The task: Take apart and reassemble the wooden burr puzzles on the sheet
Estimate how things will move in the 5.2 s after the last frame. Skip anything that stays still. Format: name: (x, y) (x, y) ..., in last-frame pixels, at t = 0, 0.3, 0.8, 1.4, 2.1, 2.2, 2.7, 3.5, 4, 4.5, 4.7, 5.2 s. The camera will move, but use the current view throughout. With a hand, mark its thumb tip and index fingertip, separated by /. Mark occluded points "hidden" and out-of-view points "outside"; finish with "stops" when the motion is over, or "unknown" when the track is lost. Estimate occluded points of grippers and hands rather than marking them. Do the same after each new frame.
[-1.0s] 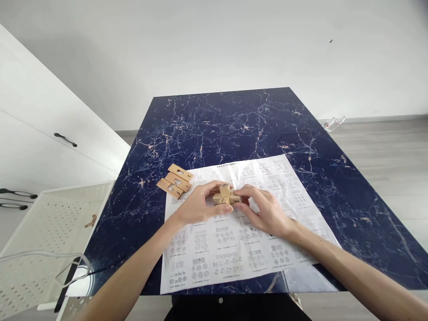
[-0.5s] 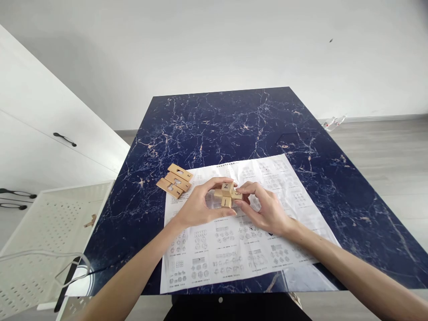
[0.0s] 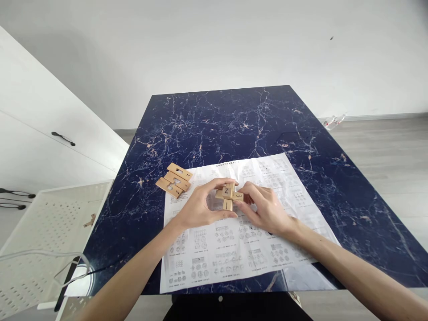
notched wooden burr bar with dark marking: (229, 195) (230, 194) (228, 196) (234, 197) (236, 201) (237, 204) (215, 175) (224, 204) (219, 185) hidden hidden hidden
notched wooden burr block: (228, 204) (229, 203) (227, 203) (230, 203) (229, 204) (229, 205) (232, 189) (230, 189) (230, 189) (225, 194) hidden hidden
notched wooden burr block: (227, 191) (228, 191) (226, 191) (226, 189) (221, 199) (222, 200) (236, 191) (234, 196) (240, 193) hidden hidden hidden
left hand: (240, 219)/(238, 183) (241, 218)/(237, 181) (237, 213)/(237, 188) (231, 200)/(239, 196) (234, 202)/(236, 183) (235, 204)/(237, 185) (207, 176)/(216, 169) (238, 210)/(231, 180) (228, 196)/(224, 174) (234, 203)/(233, 180) (220, 190)/(222, 181) (211, 185)/(217, 183)
right hand: (236, 200)/(240, 200) (238, 198)/(240, 199) (237, 201)/(233, 198) (238, 201)/(236, 197) (229, 217)/(228, 187) (228, 218)/(228, 189) (233, 200)/(236, 178) (237, 197)/(241, 201) (244, 182)/(245, 186) (238, 192)/(230, 188) (241, 189)/(235, 188) (238, 190)/(234, 192)

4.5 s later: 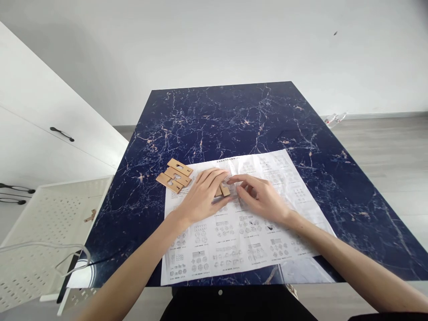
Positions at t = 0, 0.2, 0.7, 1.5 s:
left hand: (234, 198)/(233, 176) (220, 185)/(223, 177) (211, 181)/(217, 179) (229, 195)/(231, 193)

